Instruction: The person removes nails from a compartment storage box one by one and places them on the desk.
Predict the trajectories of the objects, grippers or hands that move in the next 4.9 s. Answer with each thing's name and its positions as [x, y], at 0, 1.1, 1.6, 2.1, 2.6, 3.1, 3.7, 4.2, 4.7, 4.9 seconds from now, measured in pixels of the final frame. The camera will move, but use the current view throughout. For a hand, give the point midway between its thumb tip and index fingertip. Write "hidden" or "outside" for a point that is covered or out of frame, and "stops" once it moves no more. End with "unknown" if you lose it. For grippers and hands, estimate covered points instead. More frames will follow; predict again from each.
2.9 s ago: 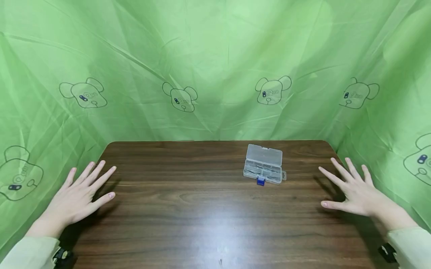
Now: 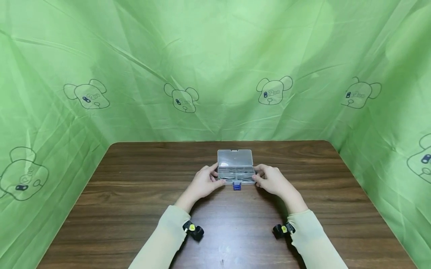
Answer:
clear plastic storage box with blue latch: [236, 168] [224, 177] stops
left hand: [221, 173] [209, 184] stops
right hand: [253, 173] [241, 183] [241, 170] [228, 175] [227, 182] stops

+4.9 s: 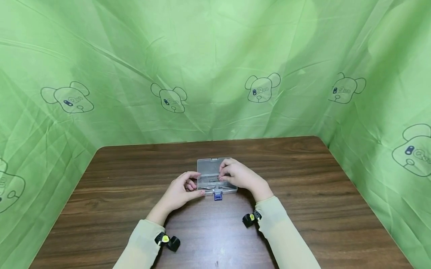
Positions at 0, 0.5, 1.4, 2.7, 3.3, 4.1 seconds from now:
thin metal nail: [218, 177] [219, 171] [246, 157] [254, 169] [251, 170] hidden
right hand: [219, 181] [219, 173] [247, 162] [255, 170] [253, 170] [237, 168]

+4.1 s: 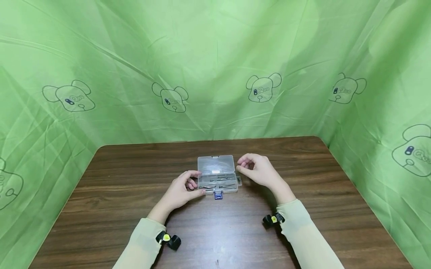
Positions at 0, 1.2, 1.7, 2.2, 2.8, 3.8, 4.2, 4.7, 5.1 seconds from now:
thin metal nail: hidden hidden hidden hidden [216, 180] [218, 178] [219, 175] [222, 171] [229, 167]
right hand: [238, 167] [220, 179] [218, 181] [220, 182] [218, 182] [220, 181] [221, 177] [224, 174] [231, 169]

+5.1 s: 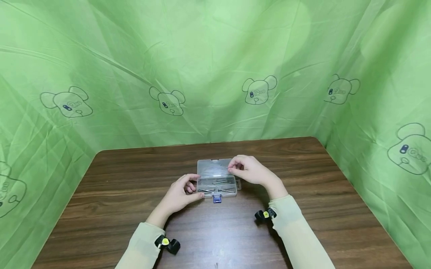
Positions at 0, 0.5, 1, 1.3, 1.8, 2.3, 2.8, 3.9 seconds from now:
thin metal nail: [227, 168] [250, 157] [261, 159] [256, 172] [255, 172] [255, 172] [255, 172] hidden
right hand: [228, 171] [251, 162] [262, 164] [258, 170] [257, 172] [256, 172] [256, 172] [247, 167]

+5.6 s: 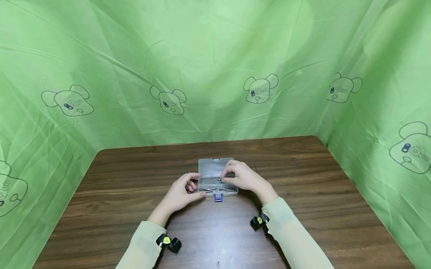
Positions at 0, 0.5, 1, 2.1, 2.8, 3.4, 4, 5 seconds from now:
thin metal nail: hidden hidden hidden hidden hidden [222, 177] [222, 170] [234, 159]
right hand: [221, 181] [222, 183] [222, 183] [224, 183] [224, 182] [224, 182] [224, 174] [234, 163]

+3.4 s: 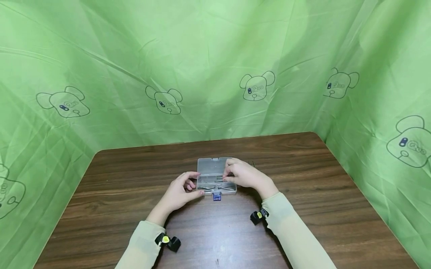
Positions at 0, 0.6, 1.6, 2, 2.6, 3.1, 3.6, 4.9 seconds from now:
thin metal nail: [221, 177] [221, 171] [233, 159] [252, 149] [266, 157] [261, 166] [260, 168] [260, 171]
right hand: [223, 182] [223, 174] [233, 163] [253, 154] [266, 161] [262, 168] [260, 169] [259, 166]

